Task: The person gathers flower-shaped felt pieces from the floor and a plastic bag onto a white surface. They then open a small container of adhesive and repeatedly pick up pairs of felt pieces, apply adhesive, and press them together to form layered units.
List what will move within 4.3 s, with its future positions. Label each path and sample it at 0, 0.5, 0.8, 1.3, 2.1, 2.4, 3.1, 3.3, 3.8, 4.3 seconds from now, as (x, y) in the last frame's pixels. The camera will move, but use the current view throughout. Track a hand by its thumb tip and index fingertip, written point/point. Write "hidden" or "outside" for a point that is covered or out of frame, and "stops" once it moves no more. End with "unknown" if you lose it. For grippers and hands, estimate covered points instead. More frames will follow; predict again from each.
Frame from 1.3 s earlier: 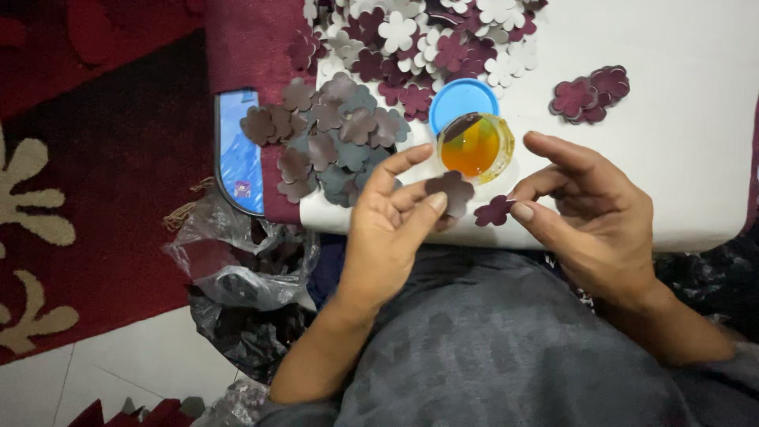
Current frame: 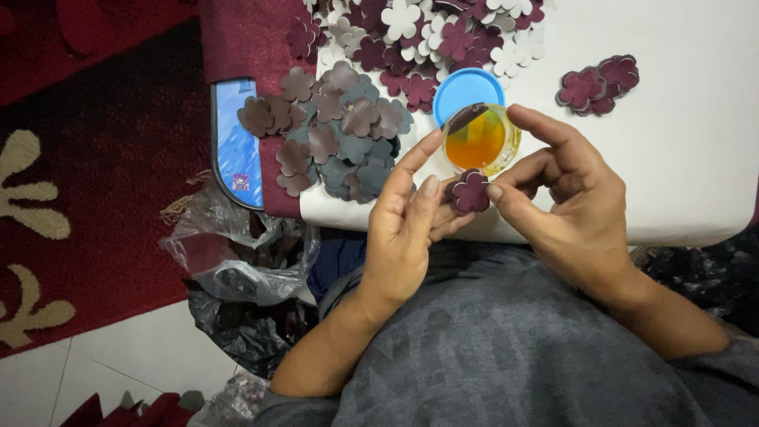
small maroon felt flower: (472, 192) (470, 196) (470, 196) (469, 194) (475, 195) (475, 197) (476, 201) (475, 203) (477, 199) (505, 217)
brown felt flower: (466, 190) (465, 193) (464, 193) (464, 190) (471, 191) (470, 193) (472, 199) (472, 201) (473, 196) (498, 216)
left hand: (429, 183)/(436, 136) (435, 186)/(431, 135) (438, 188)/(428, 136) (461, 197)/(415, 128) (464, 200)/(412, 130) (464, 201)/(411, 130) (459, 197)/(417, 130) (442, 188)/(410, 130) (466, 209)/(417, 132) (488, 234)/(458, 141)
right hand: (495, 192)/(518, 111) (491, 192)/(514, 113) (489, 194)/(514, 114) (493, 195)/(521, 113) (493, 196)/(512, 118) (490, 199)/(507, 119) (492, 202)/(503, 125) (492, 204)/(504, 127) (495, 205)/(508, 126) (516, 217)/(538, 126)

